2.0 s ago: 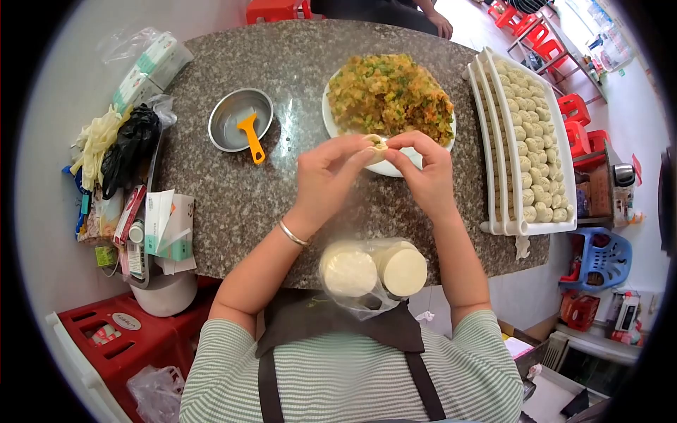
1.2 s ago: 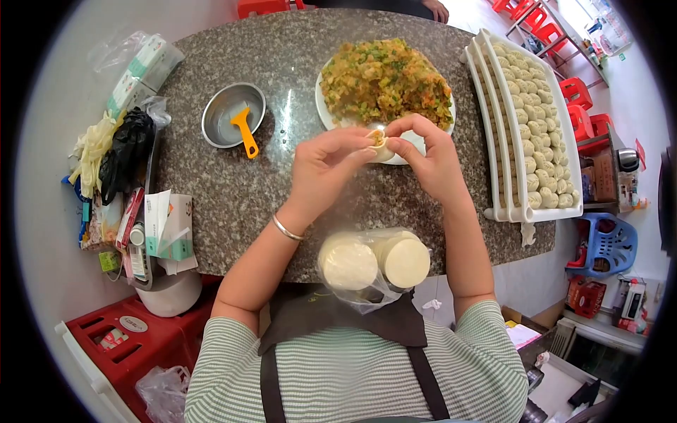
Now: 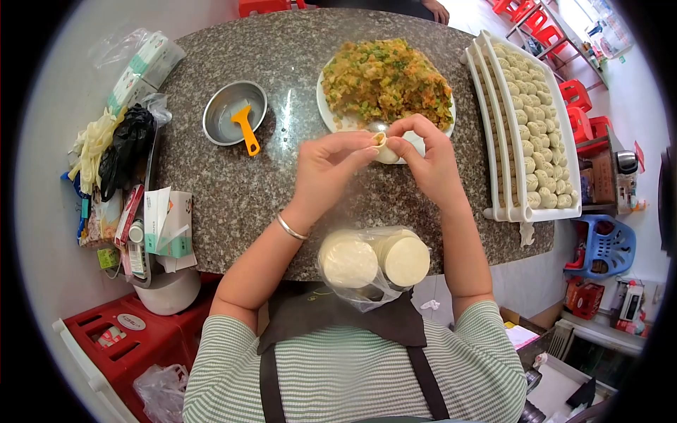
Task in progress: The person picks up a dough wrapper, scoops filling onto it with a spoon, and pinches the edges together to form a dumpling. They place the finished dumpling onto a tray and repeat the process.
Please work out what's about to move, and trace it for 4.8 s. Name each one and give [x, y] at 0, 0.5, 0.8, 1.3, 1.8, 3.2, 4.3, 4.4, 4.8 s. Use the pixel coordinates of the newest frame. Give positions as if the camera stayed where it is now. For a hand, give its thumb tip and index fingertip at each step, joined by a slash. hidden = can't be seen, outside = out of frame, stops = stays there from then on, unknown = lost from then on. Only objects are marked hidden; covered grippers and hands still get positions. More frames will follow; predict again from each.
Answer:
dumpling with vegetable filling: [384, 149] [385, 151] [384, 154] [383, 156] [384, 159] [379, 153] [579, 185] stops
left hand: [371, 152]/[372, 139] [369, 149]/[370, 137] [372, 152]/[373, 139] [369, 151]/[372, 142] [368, 152]/[371, 145] [359, 138]/[381, 139] [418, 258]/[431, 246] [420, 259]/[432, 248] [424, 260]/[429, 259]
right hand: [392, 139]/[394, 139] [393, 142]/[394, 134] [388, 144]/[388, 137] [386, 144]/[387, 139] [388, 145]/[389, 141] [396, 135]/[388, 127] [581, 193]/[579, 181] [580, 185]/[578, 180] [577, 182]/[577, 178]

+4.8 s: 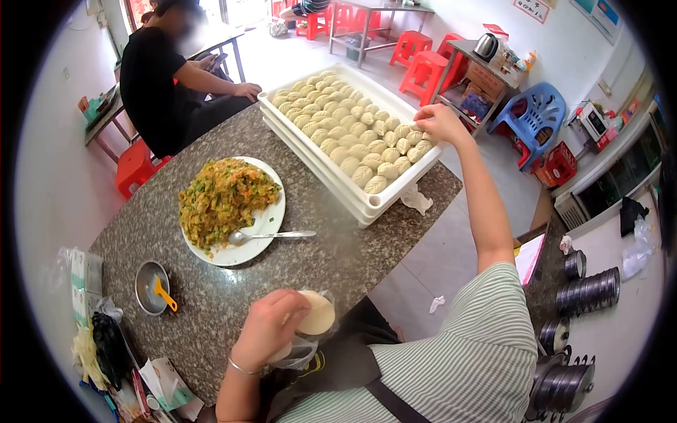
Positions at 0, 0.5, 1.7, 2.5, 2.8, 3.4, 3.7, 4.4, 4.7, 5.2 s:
dough wrapper for a dumpling: [316, 313] [239, 277] [221, 278] [214, 283] [204, 276] [215, 246] [216, 253] [219, 257] [224, 255] [223, 253]
metal spoon: [269, 236] [269, 236] [269, 253] [260, 264] [267, 231] hidden hidden [227, 238] stops
left hand: [301, 308]/[303, 305] [218, 284]/[227, 266] [202, 279]/[216, 263] [196, 285]/[208, 270] [209, 280]/[200, 261] [215, 263]/[208, 248] [216, 264]/[211, 251] stops
right hand: [418, 124]/[418, 121] [287, 245]/[275, 222] [275, 269]/[262, 263] [273, 275]/[257, 268] [279, 246]/[268, 240] [229, 241]/[225, 235] [224, 246]/[222, 242] [225, 249]/[225, 244] [228, 246]/[231, 244] [228, 244]/[228, 240]

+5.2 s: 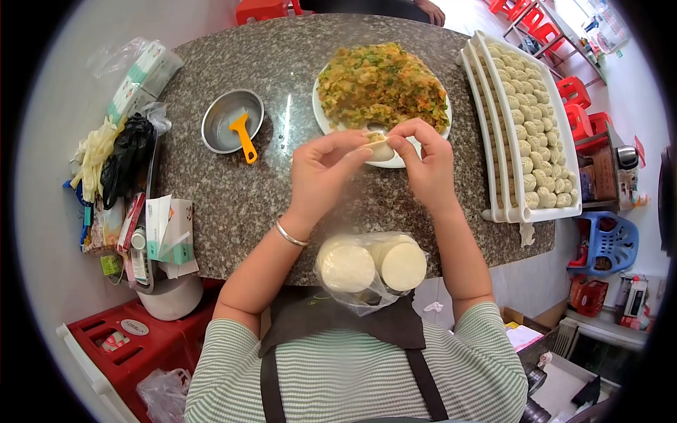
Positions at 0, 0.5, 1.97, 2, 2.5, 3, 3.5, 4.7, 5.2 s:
dough wrapper for a dumpling: [379, 147] [378, 152] [385, 157] [385, 157] [380, 159] [385, 158] [381, 159] [380, 159] [367, 158]
right hand: [391, 143]/[393, 138] [388, 147]/[389, 142] [388, 143]/[391, 141] [387, 142]/[390, 141] [386, 146]/[386, 143] [388, 145]/[389, 143] [385, 149]/[388, 144] [383, 147]/[384, 143] [374, 149]/[377, 145]

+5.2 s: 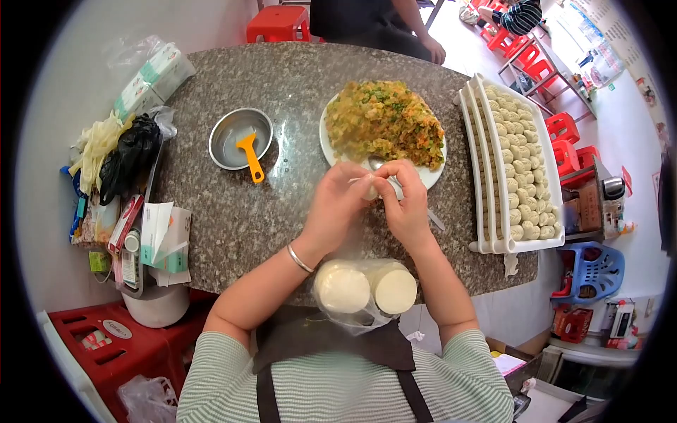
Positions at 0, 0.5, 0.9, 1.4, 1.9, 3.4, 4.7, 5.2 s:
dough wrapper for a dumpling: [371, 189] [383, 187] [382, 182] [567, 186] hidden hidden hidden hidden
dough wrapper for a dumpling: hidden hidden hidden [421, 296] [423, 296] [355, 200] [335, 192] [370, 169]
metal spoon: [399, 186] [399, 186] [399, 186] [399, 186] [399, 186] [386, 199] [373, 204] [396, 182]
left hand: [366, 180]/[369, 173] [367, 177]/[385, 177] [368, 177]/[383, 172] [414, 274]/[431, 263] [412, 286]/[417, 280] [339, 190]/[354, 182] [323, 174]/[342, 171] [369, 175]/[368, 152]
right hand: [378, 181]/[381, 177] [397, 171]/[394, 167] [391, 178]/[392, 165] [562, 194]/[571, 173] [563, 195]/[562, 184] [410, 229]/[405, 213] [404, 231]/[395, 213] [403, 189]/[403, 176]

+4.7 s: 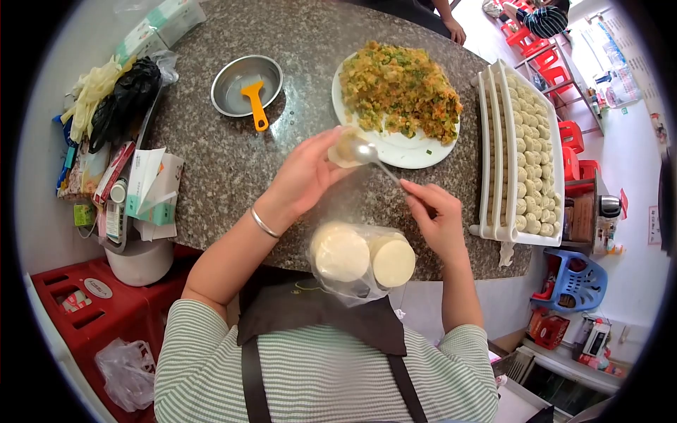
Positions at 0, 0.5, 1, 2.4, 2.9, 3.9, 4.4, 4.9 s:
dough wrapper for a dumpling: [346, 148] [389, 127] [397, 128] [400, 141] [394, 145] [402, 154] stops
metal spoon: [383, 167] [426, 159] stops
left hand: [335, 128]/[355, 128] [387, 134]/[387, 111] [384, 140]/[390, 124] [388, 146]/[390, 131] [386, 145]/[387, 135] [391, 154]/[395, 143] stops
right hand: [411, 201]/[405, 180] [417, 157]/[418, 143] [410, 135]/[408, 127] [411, 143]/[411, 139] stops

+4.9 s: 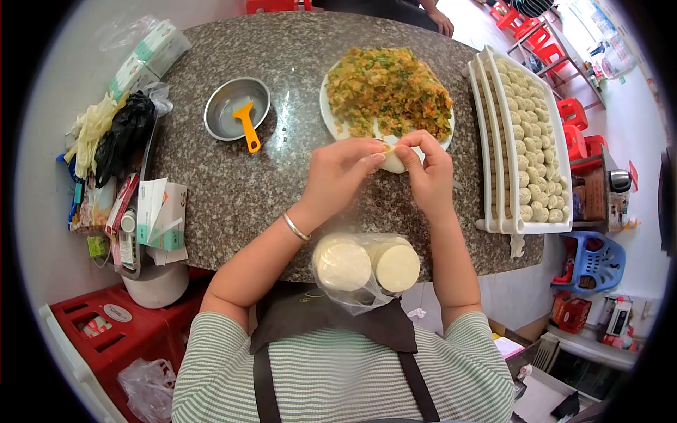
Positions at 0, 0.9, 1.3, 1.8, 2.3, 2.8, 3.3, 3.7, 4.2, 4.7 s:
left hand: [379, 160]/[381, 151] [378, 159]/[379, 151] [380, 162]/[382, 146] [377, 159]/[378, 151] [375, 157]/[377, 151] [381, 161]/[381, 154] [376, 160]/[376, 154] [377, 155]/[383, 150] [379, 160]/[382, 149] [376, 151]/[397, 152]

